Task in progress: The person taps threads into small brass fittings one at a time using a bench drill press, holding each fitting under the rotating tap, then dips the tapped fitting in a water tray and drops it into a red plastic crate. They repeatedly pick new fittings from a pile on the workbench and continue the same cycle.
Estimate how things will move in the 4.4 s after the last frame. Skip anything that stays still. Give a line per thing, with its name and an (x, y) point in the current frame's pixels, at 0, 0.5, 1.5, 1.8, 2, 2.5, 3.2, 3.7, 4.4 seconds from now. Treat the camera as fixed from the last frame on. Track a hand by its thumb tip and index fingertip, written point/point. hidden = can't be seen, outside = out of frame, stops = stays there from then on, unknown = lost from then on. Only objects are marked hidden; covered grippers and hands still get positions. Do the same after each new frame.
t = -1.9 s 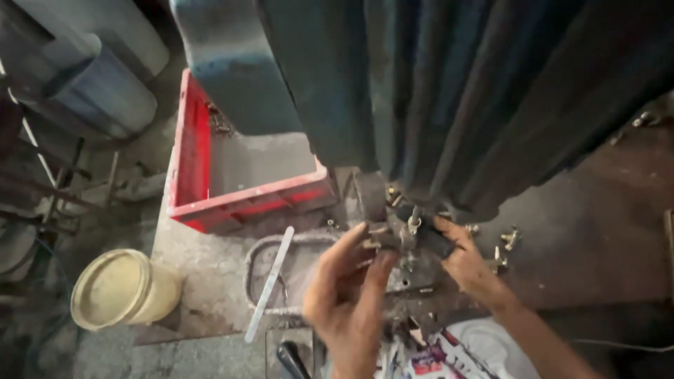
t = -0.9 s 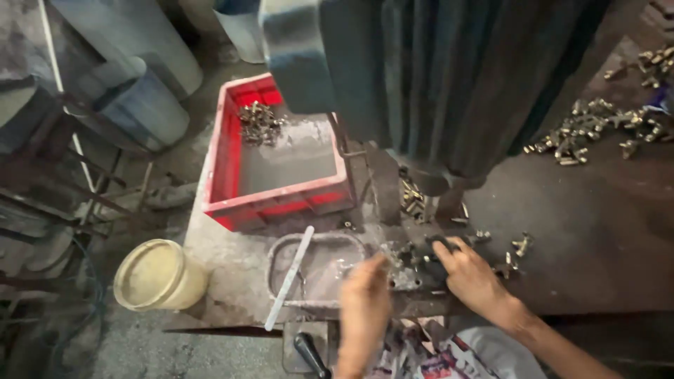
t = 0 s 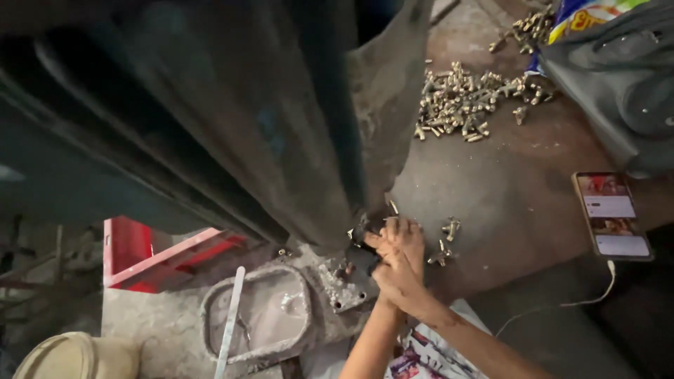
black rubber grip pad: (364, 256) (374, 230) (365, 238) (361, 241) (370, 243) (372, 258) (368, 242) (372, 248) (362, 247)
brass valve fitting: (353, 236) (352, 229) (344, 236) (347, 222) (354, 226) (356, 240) (351, 226) (356, 231) (345, 231)
brass valve fitting: (400, 254) (389, 283) (300, 303) (275, 308) (278, 306) (283, 301) (324, 294) (323, 286) (316, 292)
left hand: (410, 271)/(408, 264) (394, 290)/(388, 274) (424, 265)/(419, 256) (295, 327)/(294, 304) (276, 299)/(278, 293) (286, 308)/(289, 297) (338, 294)/(329, 289) (334, 298)/(328, 285) (328, 302)/(312, 283)
right hand: (377, 233)/(389, 229) (369, 239)/(355, 239) (374, 246)/(349, 242) (376, 254)/(371, 233) (373, 250)/(363, 243) (371, 266)/(355, 255) (371, 247)/(357, 242) (373, 253)/(360, 244) (361, 251)/(346, 248)

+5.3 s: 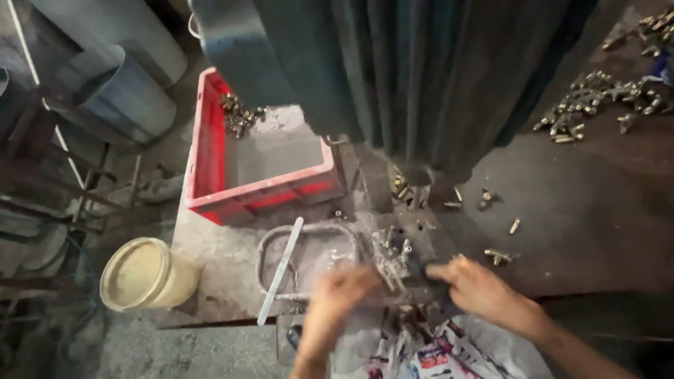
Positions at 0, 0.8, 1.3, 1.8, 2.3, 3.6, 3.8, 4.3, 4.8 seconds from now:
black rubber grip pad: (423, 273) (431, 230) (421, 243) (441, 211) (439, 206) (444, 222) (440, 229) (438, 230) (433, 226)
brass valve fitting: hidden (416, 211) (404, 230) (417, 206) (415, 203) (430, 202) (428, 210) (424, 212) (417, 206)
brass valve fitting: (488, 198) (488, 198) (475, 219) (457, 247) hidden hidden hidden (335, 249) (391, 277)
left hand: (363, 288)/(372, 273) (420, 227)/(416, 211) (480, 232)/(478, 215) (447, 278)/(447, 249) (446, 250)/(453, 232) (328, 268)/(330, 257) (332, 257)/(336, 247) (335, 249)/(337, 243) (397, 283)/(393, 276)
right hand: (459, 288)/(430, 272) (441, 236)/(424, 222) (428, 247)/(428, 227) (441, 216)/(421, 208) (444, 208)/(429, 190) (450, 238)/(449, 216) (442, 241)/(433, 227) (444, 244)/(431, 218) (432, 232)/(417, 215)

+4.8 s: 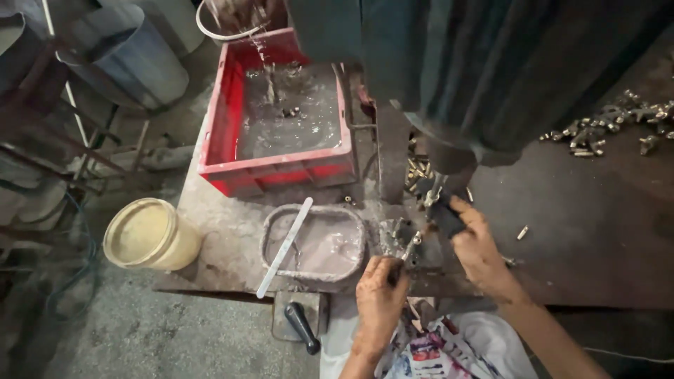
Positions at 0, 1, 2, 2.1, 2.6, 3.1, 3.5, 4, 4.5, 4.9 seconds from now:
black rubber grip pad: (445, 218) (440, 226) (440, 244) (447, 285) (440, 244) (444, 231) (448, 215) (446, 209) (441, 209) (443, 217)
brass valve fitting: (432, 197) (427, 206) (424, 223) hidden hidden hidden hidden hidden hidden hidden
brass valve fitting: (400, 263) (402, 255) hidden hidden (424, 232) (417, 226) (424, 214) (421, 204) (417, 200) (432, 195)
brass valve fitting: (511, 262) (511, 262) (511, 262) (511, 262) (511, 262) (481, 258) (456, 254) (425, 250) (393, 244) (371, 239)
left hand: (404, 271)/(401, 263) (406, 267)/(402, 253) (410, 239)/(408, 220) (415, 274)/(415, 259) (416, 251)/(408, 233) (445, 266)/(454, 252) (502, 291)/(496, 274) (419, 274)/(434, 247) (464, 241)/(465, 236) (352, 241)/(351, 232)
right hand: (444, 224)/(430, 205) (440, 231)/(428, 215) (457, 256)/(439, 226) (465, 291)/(438, 269) (459, 255)/(449, 222) (452, 227)/(446, 214) (441, 216)/(427, 216) (457, 211)/(441, 193) (448, 219)/(433, 192) (445, 231)/(439, 203)

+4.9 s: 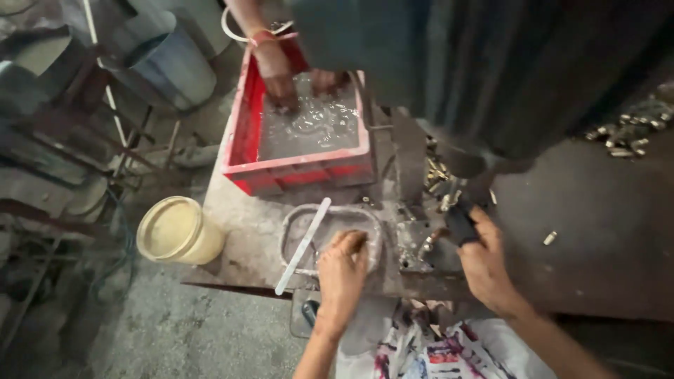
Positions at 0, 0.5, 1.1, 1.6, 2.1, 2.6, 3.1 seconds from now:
brass valve fitting: (386, 241) (359, 234) (403, 265) (400, 263) (398, 261) (395, 259) (394, 218)
left hand: (367, 244)/(365, 235) (356, 236)/(359, 230) (408, 273)/(406, 264) (425, 266)/(420, 251) (399, 221)/(409, 217) (401, 265)/(409, 257) (405, 239)/(395, 216)
right hand: (461, 238)/(456, 209) (453, 233)/(446, 216) (455, 230)/(443, 217) (461, 239)/(456, 208) (456, 244)/(455, 213) (452, 234)/(439, 216) (453, 228)/(439, 217)

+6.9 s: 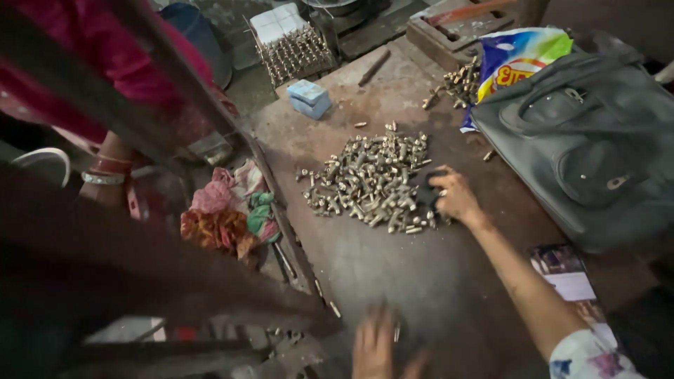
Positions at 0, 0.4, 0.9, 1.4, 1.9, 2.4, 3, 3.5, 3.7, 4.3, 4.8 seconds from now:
black rubber grip pad: (427, 189) (402, 259) (407, 122) (389, 180) (420, 203) (457, 230) (470, 208) (463, 211) (458, 212) (463, 211) (464, 208)
pile of brass fittings: (374, 181) (364, 207) (364, 197) (366, 221) (378, 265) (375, 260) (375, 251) (383, 250) (380, 246) (392, 269) (395, 270)
left hand: (419, 344)/(382, 293) (431, 310)/(372, 263) (433, 315)/(377, 263) (430, 318)/(374, 265) (450, 348)/(390, 297) (442, 336)/(379, 286) (446, 299)/(375, 261) (343, 139)/(310, 142) (370, 132)/(343, 121) (395, 203)/(390, 188) (409, 193)/(396, 186)
right hand: (433, 195)/(427, 181) (408, 254)/(406, 243) (411, 126)/(414, 115) (398, 191)/(390, 170) (425, 216)/(415, 202) (460, 238)/(454, 216) (468, 220)/(476, 201) (457, 229)/(469, 201) (456, 232)/(467, 202) (460, 229)/(468, 199) (461, 227)/(466, 199)

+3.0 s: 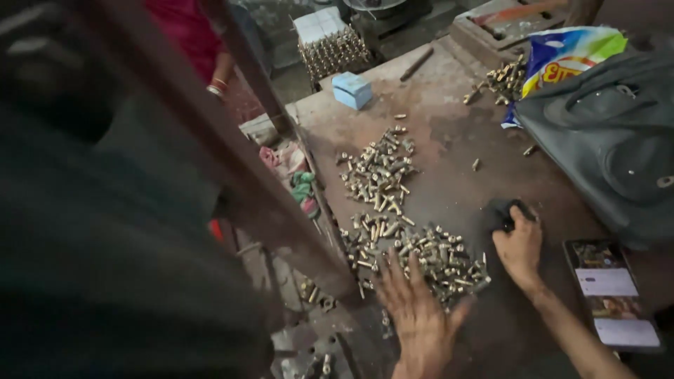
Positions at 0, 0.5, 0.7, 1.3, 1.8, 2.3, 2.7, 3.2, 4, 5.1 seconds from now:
black rubber grip pad: (503, 216) (496, 219) (490, 218) (496, 218) (497, 215) (496, 212) (496, 218) (493, 218) (492, 220) (488, 222)
pile of brass fittings: (405, 242) (409, 249) (406, 245) (416, 267) (420, 268) (418, 264) (431, 278) (418, 260) stops
left hand: (471, 300)/(403, 254) (380, 136)/(347, 136) (407, 131)/(381, 119) (427, 203)/(423, 187) (442, 193)/(430, 185) (375, 188)/(355, 177) (415, 236)/(398, 220) (415, 163)/(408, 149) (508, 147)/(518, 135) (379, 185)/(374, 185)
right hand: (500, 228)/(510, 209) (488, 235)/(504, 208) (486, 239)/(502, 210) (491, 236)/(502, 206) (492, 234)/(501, 206) (488, 230)/(495, 207) (493, 232)/(500, 206) (489, 236)/(499, 207) (489, 243)/(496, 213) (486, 243)/(493, 215)

